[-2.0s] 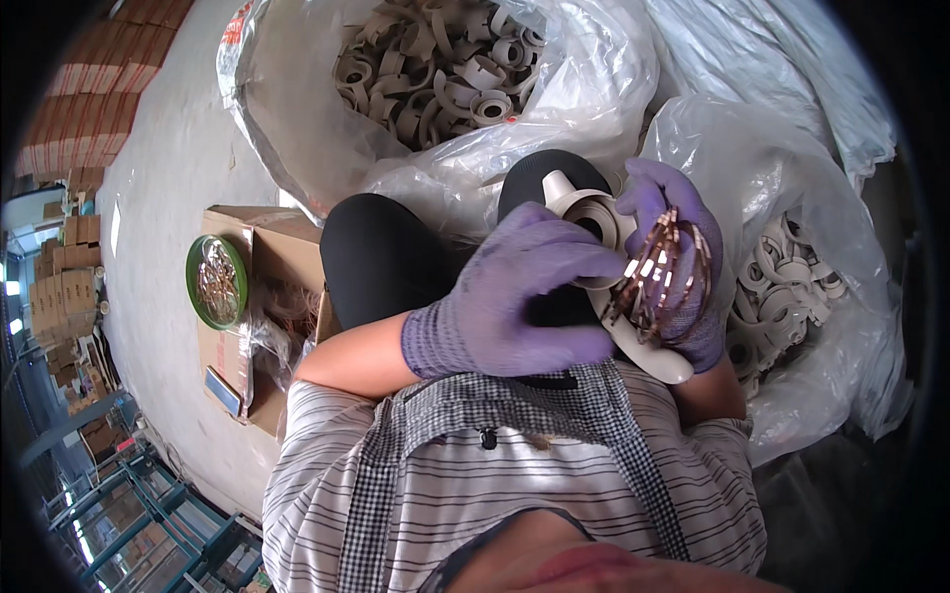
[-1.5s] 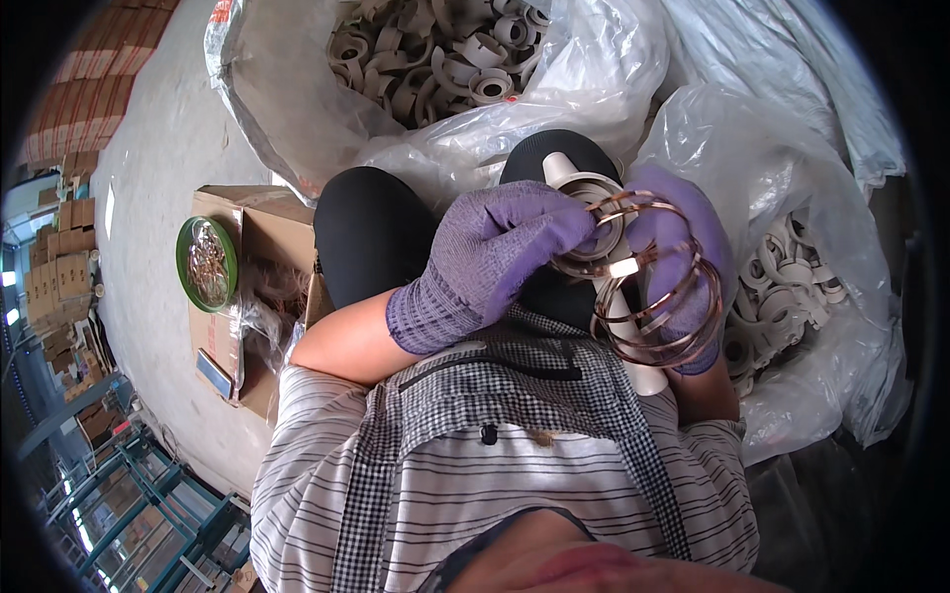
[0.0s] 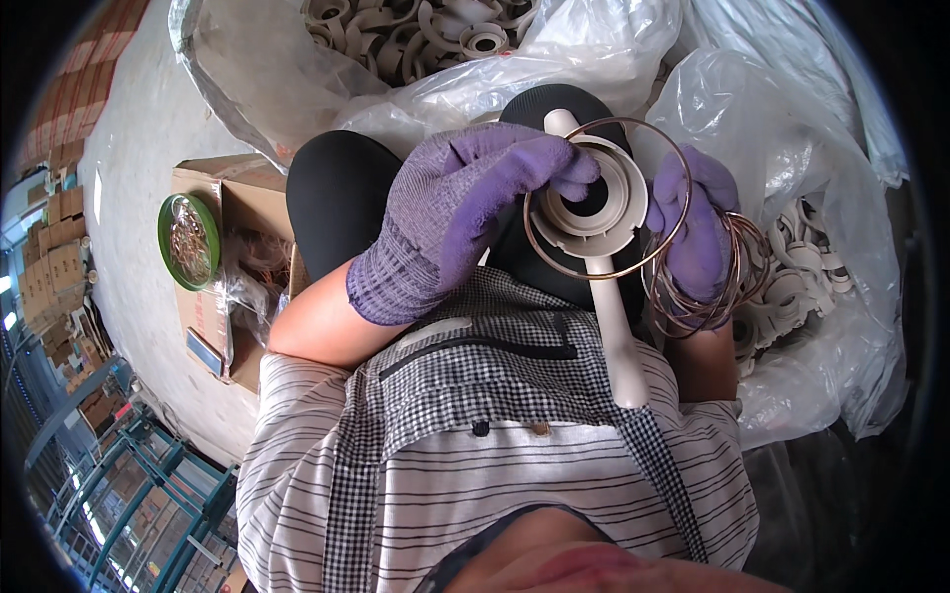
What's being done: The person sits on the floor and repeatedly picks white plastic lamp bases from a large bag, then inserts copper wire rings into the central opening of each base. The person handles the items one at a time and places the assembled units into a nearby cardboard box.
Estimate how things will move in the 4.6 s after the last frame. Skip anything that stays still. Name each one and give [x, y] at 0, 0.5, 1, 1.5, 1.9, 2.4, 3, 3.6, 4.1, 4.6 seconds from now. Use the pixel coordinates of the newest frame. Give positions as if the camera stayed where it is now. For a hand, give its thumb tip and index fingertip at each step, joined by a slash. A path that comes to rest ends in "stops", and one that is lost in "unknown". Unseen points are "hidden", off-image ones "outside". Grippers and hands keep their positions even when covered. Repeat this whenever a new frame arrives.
bunch of copper rings: [708, 276] [707, 281] [708, 280] [722, 283] [707, 289] [713, 298] [721, 302] [716, 322] [715, 332] [724, 312]
thin copper ring: [607, 197] [608, 199] [605, 192] [618, 201] [625, 203] [628, 206] [625, 221] [626, 222] [636, 213] [608, 206]
left hand: [526, 142]/[571, 165] [545, 150]/[581, 165] [540, 150]/[584, 156] [552, 157]/[587, 171] [486, 115]/[585, 169] [493, 132]/[563, 170] [517, 148]/[562, 165] [514, 148]/[560, 163] [517, 150]/[566, 167] [569, 177]/[560, 155]
right hand: [682, 188]/[679, 150] [684, 195]/[686, 141] [687, 188]/[690, 130] [704, 175]/[681, 150] [672, 184]/[673, 182] [680, 190]/[674, 204] [703, 195]/[695, 169] [701, 205]/[696, 189] [697, 212]/[708, 207] [743, 220]/[697, 183]

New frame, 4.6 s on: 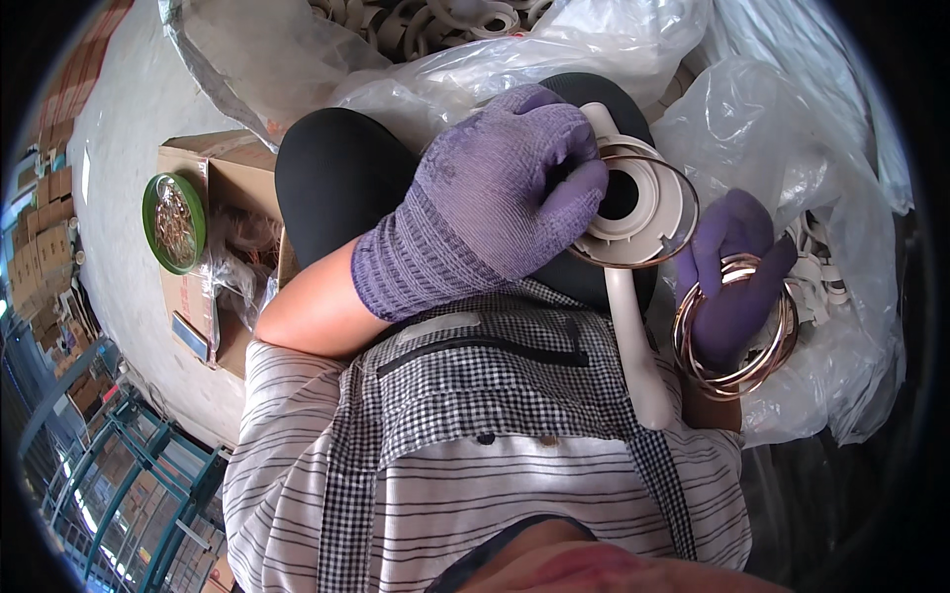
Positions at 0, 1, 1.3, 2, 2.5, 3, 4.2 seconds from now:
white plastic base with curved handle: [622, 200] [596, 190] [604, 202] [605, 202] [606, 211] [616, 218] [603, 181]
bunch of copper rings: [735, 326] [644, 264] [675, 278] [685, 305] [675, 302] [678, 298] [670, 289]
thin copper ring: [631, 211] [592, 177] [600, 199] [597, 191] [590, 184] [616, 206] [606, 189]
left hand: [592, 175]/[584, 151] [573, 140]/[582, 111] [576, 159]/[581, 140] [559, 164]/[580, 138] [554, 260]/[595, 138] [566, 268]/[605, 146] [600, 250]/[600, 106]
right hand: [762, 235]/[720, 193] [643, 184]/[652, 146] [658, 181]/[656, 154] [650, 247]/[665, 172] [615, 291]/[650, 180] [617, 293]/[651, 175] [625, 247]/[675, 139]

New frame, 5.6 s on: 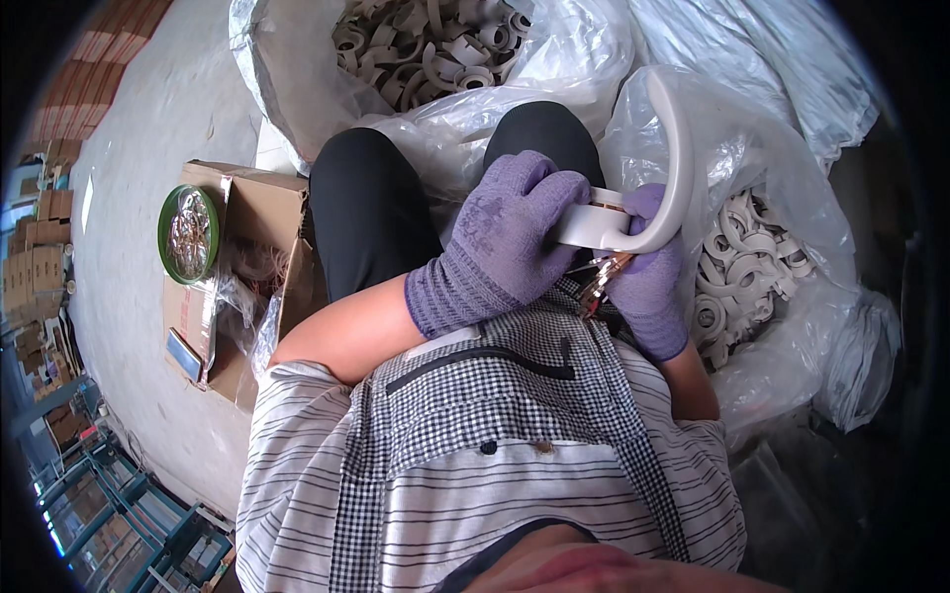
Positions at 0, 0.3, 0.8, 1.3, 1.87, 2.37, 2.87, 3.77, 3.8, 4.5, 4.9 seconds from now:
white plastic base with curved handle: [594, 219] [589, 223] [759, 264] hidden hidden hidden hidden hidden hidden hidden hidden
white plastic base with curved handle: hidden hidden hidden hidden [491, 35] [561, 138] [572, 183] [573, 166] stops
bunch of copper rings: [606, 279] [603, 280] [736, 338] [665, 281] [639, 258] [563, 225] [659, 221] [701, 231] [718, 238] [726, 256] [686, 241]
left hand: [565, 237]/[579, 187] [567, 250]/[576, 192] [438, 107]/[429, 85] [484, 97]/[482, 96] [493, 30]/[484, 34] [538, 146]/[551, 156] [573, 242]/[577, 128] [552, 157]/[561, 167] [551, 157]/[561, 167] [540, 155]/[559, 170] [543, 151]/[560, 159]
right hand: [590, 237]/[622, 200] [615, 231]/[628, 205] [757, 296]/[742, 272] [630, 229]/[625, 201] [609, 189]/[602, 154] [551, 169]/[575, 109] [630, 146]/[634, 117] [740, 165]/[730, 140] [753, 168]/[749, 154] [718, 198]/[722, 167] [670, 177]/[664, 150]

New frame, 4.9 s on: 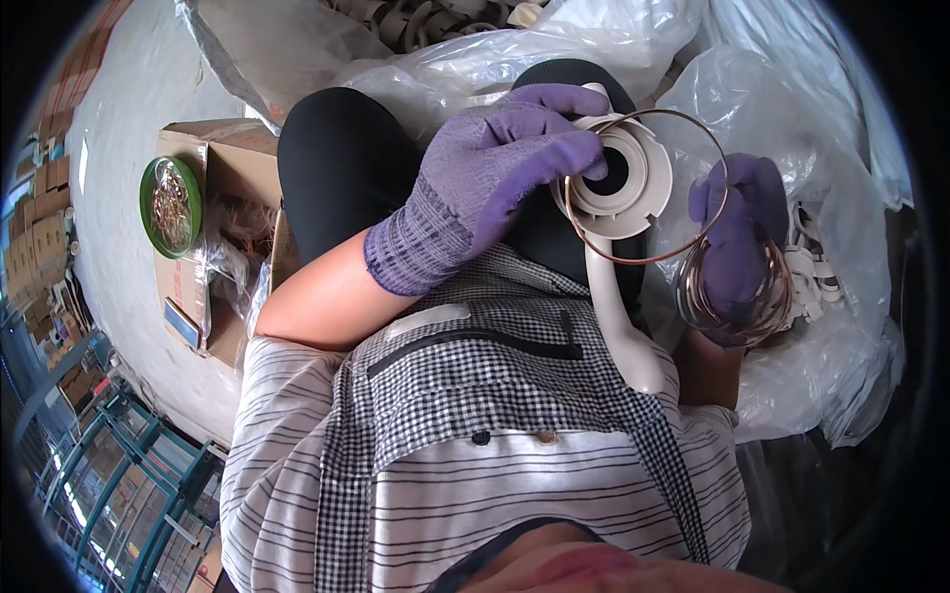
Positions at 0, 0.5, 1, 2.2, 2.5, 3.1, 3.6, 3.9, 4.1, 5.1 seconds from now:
white plastic base with curved handle: [612, 175] [611, 178] [608, 180] [632, 272] [585, 200] [577, 165] [624, 184] [624, 179] [626, 177] [609, 175]
bunch of copper rings: [733, 288] [699, 275] [702, 280] [686, 354] [673, 263] [719, 286] [699, 278] [667, 250] [661, 246] [650, 284]
thin copper ring: [646, 187] [652, 201] [667, 218] [606, 308] [625, 233] [662, 263] [635, 211] [625, 186] [625, 179] [611, 179]
left hand: [580, 149]/[601, 158] [580, 157]/[609, 166] [551, 150]/[615, 176] [698, 250]/[735, 224] [580, 169]/[612, 123] [689, 179]/[712, 117] [610, 217]/[617, 110] [605, 154]/[596, 135] [599, 149]/[591, 138] [586, 133]/[593, 108]
right hand: [734, 200]/[734, 164] [722, 220]/[733, 185] [724, 235]/[740, 206] [685, 264]/[665, 211] [654, 187]/[668, 180] [701, 229]/[703, 175] [665, 202]/[680, 167] [657, 174]/[674, 141] [647, 197]/[676, 151] [614, 204]/[639, 141]

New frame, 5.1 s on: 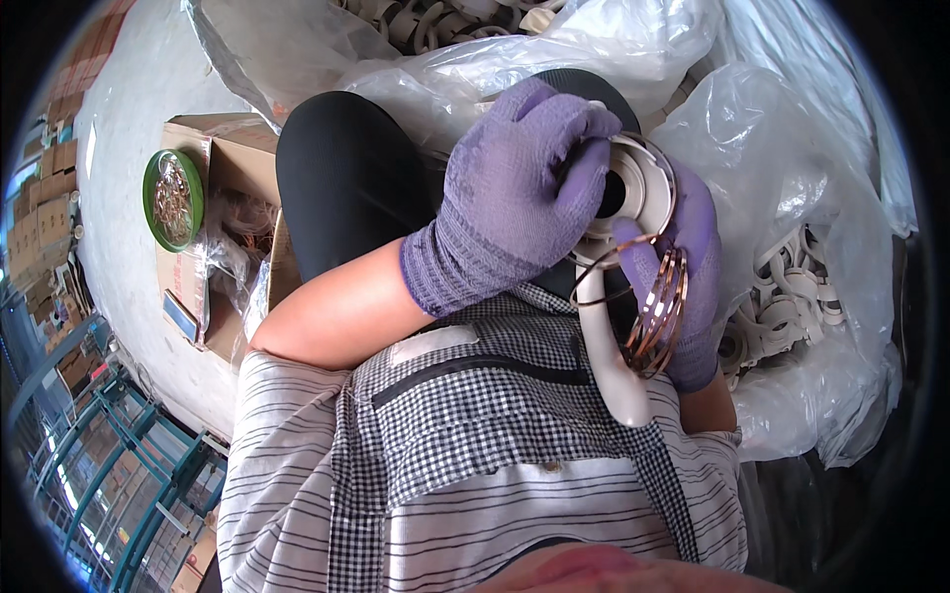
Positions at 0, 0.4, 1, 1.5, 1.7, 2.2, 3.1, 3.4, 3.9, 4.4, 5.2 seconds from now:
white plastic base with curved handle: [615, 194] [608, 202] [606, 195] [605, 196] [602, 199] [593, 187] [604, 207] [603, 199] [590, 178] [600, 334] [604, 334]
bunch of copper rings: [650, 308] [660, 308] [662, 294] [660, 292] [656, 296] [635, 285] [647, 274] [662, 276] [622, 263] [644, 422] [605, 348]
thin copper ring: [616, 200] [605, 202] [602, 195] [602, 198] [601, 196] [593, 186] [604, 200] [603, 195] [587, 174] [610, 292] [615, 287]
left hand: [593, 151]/[602, 124] [582, 165]/[595, 139] [559, 134]/[584, 144] [572, 243]/[584, 145] [569, 271]/[593, 138] [568, 244]/[579, 123] [574, 244]/[594, 135] [575, 242]/[596, 129] [574, 232]/[576, 107] [546, 341]/[589, 210] [549, 343]/[562, 284]
right hand: [618, 224]/[648, 160] [635, 238]/[661, 168] [624, 276]/[658, 175] [613, 294]/[660, 177] [610, 286]/[644, 177] [612, 270]/[640, 172] [605, 248]/[610, 133] [596, 248]/[608, 124] [586, 208]/[630, 107] [620, 359]/[706, 300] [605, 309]/[658, 294]

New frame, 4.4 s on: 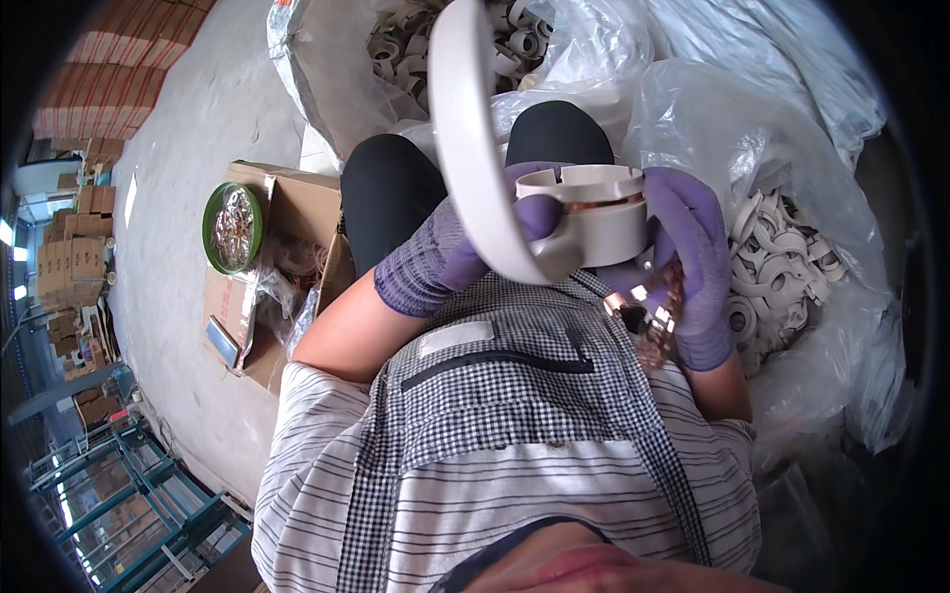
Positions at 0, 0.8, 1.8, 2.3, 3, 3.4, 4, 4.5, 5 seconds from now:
white plastic base with curved handle: [582, 215] [591, 232] [584, 228] [614, 203] [812, 276] hidden hidden hidden hidden
white plastic base with curved handle: hidden hidden hidden hidden hidden hidden hidden [465, 52] [591, 145]
bunch of copper rings: [650, 311] [605, 273] [591, 273] [631, 257] [761, 337] [767, 297] [628, 159] [646, 161] [708, 187]
thin copper ring: [586, 202] [593, 208] [588, 209] [612, 187] hidden hidden hidden hidden hidden
left hand: [545, 216]/[567, 170] [558, 264]/[553, 199] [569, 248]/[571, 198] [575, 250]/[559, 161] [578, 248]/[586, 195] [524, 189]/[525, 158] [508, 74]/[515, 57] [472, 54]/[458, 52] [581, 190]/[584, 154]
right hand: [616, 267]/[649, 183] [600, 251]/[624, 204] [603, 239]/[601, 196] [651, 200]/[643, 180] [793, 290]/[783, 254] [772, 231]/[762, 201] [612, 139]/[571, 135] [639, 146]/[589, 128] [668, 125]/[652, 108]

